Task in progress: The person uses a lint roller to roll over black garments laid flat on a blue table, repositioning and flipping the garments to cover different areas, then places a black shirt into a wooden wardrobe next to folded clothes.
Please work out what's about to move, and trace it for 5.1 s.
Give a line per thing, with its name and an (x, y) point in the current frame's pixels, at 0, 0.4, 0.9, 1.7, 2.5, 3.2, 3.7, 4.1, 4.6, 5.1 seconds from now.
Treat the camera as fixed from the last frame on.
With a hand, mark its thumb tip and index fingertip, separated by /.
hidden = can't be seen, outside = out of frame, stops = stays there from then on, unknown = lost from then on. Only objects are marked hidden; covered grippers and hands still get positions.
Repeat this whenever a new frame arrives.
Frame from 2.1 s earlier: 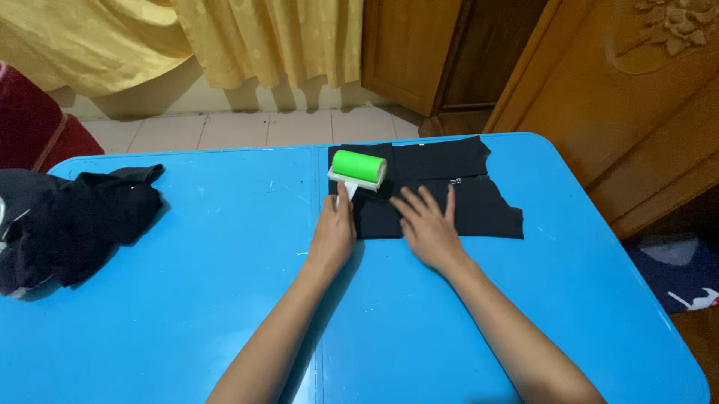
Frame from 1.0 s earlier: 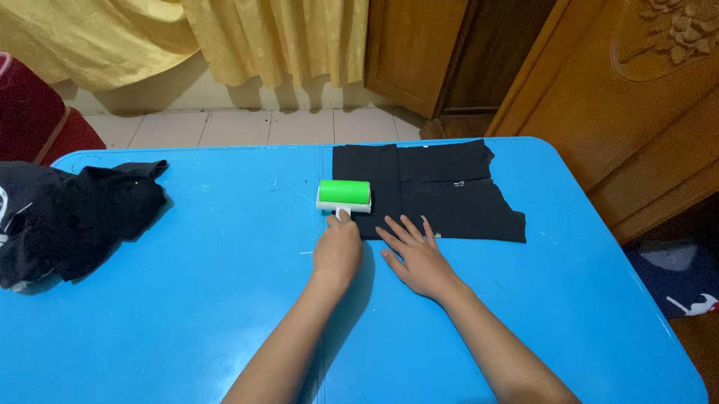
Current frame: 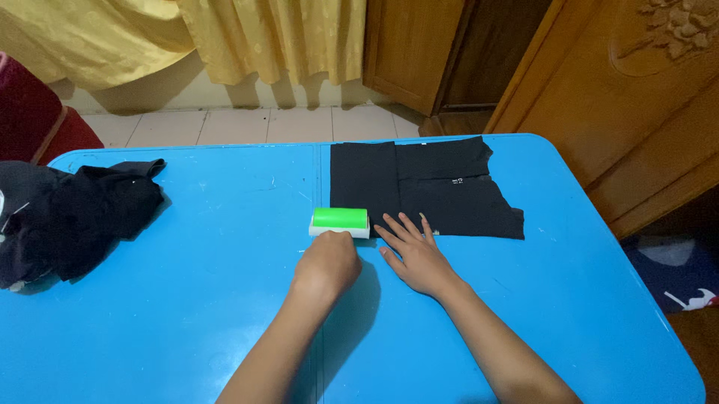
green and white lint roller: (340, 224) (340, 232) (342, 232) (362, 197) (363, 211) (363, 234) (363, 237) (387, 227) (389, 203) (388, 202)
left hand: (344, 255)/(342, 255) (341, 264)/(341, 267) (347, 264)/(344, 267) (363, 234)/(354, 210) (366, 247)/(358, 225) (372, 279)/(366, 275) (370, 275)/(365, 278) (384, 262)/(378, 241) (389, 234)/(381, 217) (395, 236)/(389, 226)
right hand: (381, 251)/(377, 228) (382, 251)/(379, 227) (399, 241)/(398, 222) (399, 241)/(397, 222) (398, 241)/(396, 221) (398, 241)/(395, 220) (419, 226)/(416, 205) (441, 218)/(447, 202) stops

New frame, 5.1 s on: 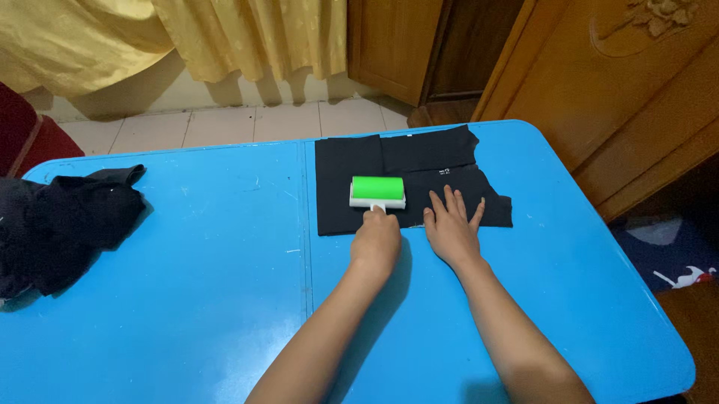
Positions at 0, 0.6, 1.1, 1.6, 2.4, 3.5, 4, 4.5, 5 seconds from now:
green and white lint roller: (377, 196) (378, 224) (377, 228) (357, 228) (248, 196) stops
folded black shirt: (411, 182) (411, 182) (411, 182) (411, 182) (411, 182) (410, 190) (397, 194) (414, 197) (422, 195)
left hand: (385, 230)/(378, 221) (387, 262)/(384, 260) (383, 272)/(380, 269) (340, 262)/(341, 244) (261, 227)/(238, 211) (339, 241)/(323, 245) (322, 206)/(311, 194) (439, 243)/(441, 226) (454, 241)/(455, 225)
right hand: (428, 211)/(434, 193) (429, 212)/(435, 193) (429, 212)/(435, 194) (429, 212)/(435, 194) (387, 233)/(388, 218) (316, 192)/(330, 184) (330, 137)/(332, 143) (435, 164)/(446, 161) (446, 169)/(454, 156)

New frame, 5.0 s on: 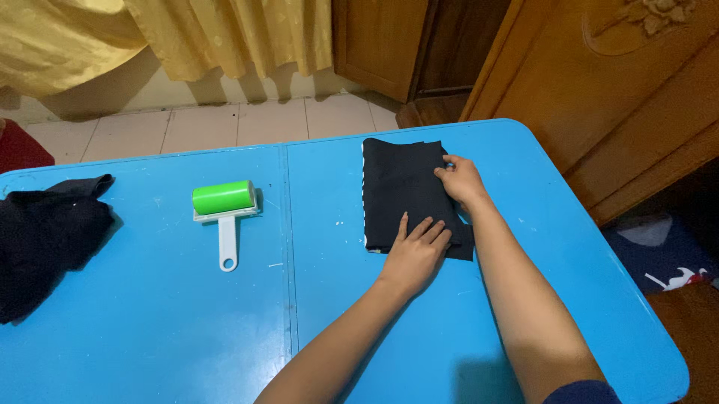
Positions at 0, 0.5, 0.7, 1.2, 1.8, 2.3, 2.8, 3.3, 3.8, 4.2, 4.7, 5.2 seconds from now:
green and white lint roller: (225, 211) (225, 211) (225, 211) (225, 211) (225, 211) (225, 211) (225, 211) (244, 197) (293, 180) (295, 177) (297, 172) (297, 185)
folded black shirt: (411, 199) (413, 199) (408, 200) (382, 219) (382, 223) (339, 215) stops
left hand: (445, 248)/(445, 232) (424, 221)/(424, 213) (393, 197)/(385, 172) (357, 198)/(345, 188) (371, 202)/(353, 176) (375, 267)/(345, 222) (243, 239)/(196, 216) (251, 229)/(238, 215) (297, 211)/(289, 191) (300, 211)/(293, 189) (302, 205)/(295, 182) (299, 218)/(294, 198)
right hand: (435, 171)/(442, 158) (433, 170)/(444, 148) (413, 177)/(426, 159) (381, 198)/(397, 177) (380, 195)/(389, 173) (379, 218)/(394, 188) (338, 209)/(354, 181) (353, 232)/(359, 198) stops

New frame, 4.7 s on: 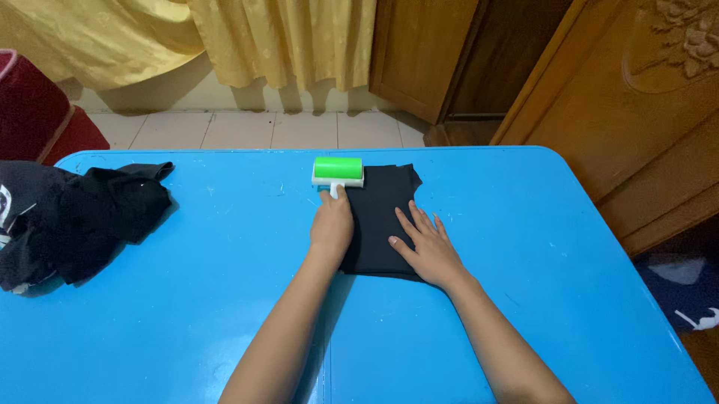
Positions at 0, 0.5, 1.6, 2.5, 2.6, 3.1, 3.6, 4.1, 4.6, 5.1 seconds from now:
green and white lint roller: (338, 176) (338, 189) (363, 193) (367, 173) (366, 176) (366, 185) (365, 186) (396, 195) (396, 173) (397, 175)
left hand: (339, 208)/(335, 185) (337, 220)/(334, 201) (367, 225)/(359, 212) (369, 205)/(359, 184) (369, 207)/(360, 187) (370, 216)/(361, 204) (368, 214)/(362, 201) (398, 224)/(391, 213) (399, 204)/(391, 181) (401, 204)/(391, 183)
right hand: (391, 239)/(398, 211) (391, 240)/(397, 210) (391, 241)/(398, 210) (391, 241)/(399, 211) (391, 241)/(397, 210) (392, 241)/(398, 210) (408, 228)/(424, 207) (432, 223)/(447, 206) stops

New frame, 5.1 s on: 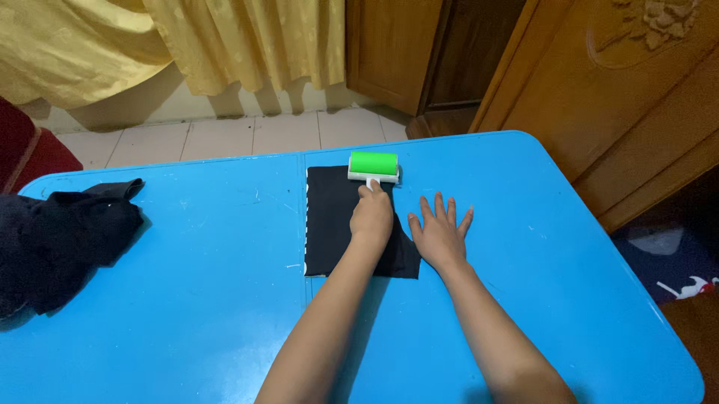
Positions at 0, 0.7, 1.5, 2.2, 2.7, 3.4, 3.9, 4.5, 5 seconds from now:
green and white lint roller: (373, 172) (375, 186) (306, 196) (327, 177) (326, 179) (324, 201) (323, 208) (352, 201) (352, 187)
folded black shirt: (353, 220) (353, 220) (359, 206) stops
left hand: (379, 201)/(368, 180) (383, 217)/(370, 201) (312, 217)/(304, 217) (326, 211)/(320, 188) (327, 214)/(320, 192) (323, 230)/(321, 220) (322, 235)/(323, 231) (358, 233)/(349, 221) (360, 221)/(346, 202)
right hand: (411, 218)/(424, 199) (411, 218)/(424, 199) (347, 258)/(362, 213) (356, 259)/(361, 221) (356, 258)/(360, 221) (358, 259)/(361, 222) (392, 225)/(396, 205) stops

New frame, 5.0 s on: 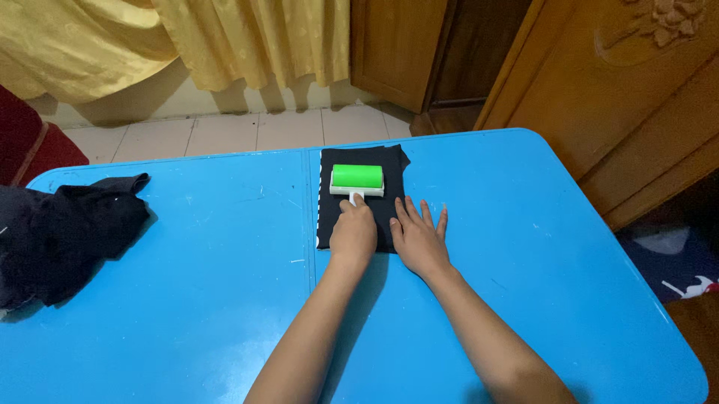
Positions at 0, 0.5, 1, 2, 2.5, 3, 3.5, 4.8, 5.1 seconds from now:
green and white lint roller: (357, 184) (358, 183) (359, 196) (361, 204) (388, 204) (388, 181) (388, 181) (363, 190) (308, 192)
left hand: (365, 218)/(351, 199) (364, 215)/(352, 199) (364, 228)/(354, 213) (364, 235)/(357, 224) (390, 234)/(380, 219) (391, 211)/(381, 191) (392, 210)/(383, 195) (365, 216)/(359, 208) (312, 215)/(306, 213)
right hand: (393, 223)/(400, 201) (394, 223)/(400, 202) (394, 223)/(400, 201) (431, 213)/(437, 194) (434, 211)/(433, 196) (432, 210)/(432, 197) (433, 211)/(432, 197) (402, 219)/(414, 195) (367, 251)/(370, 219)

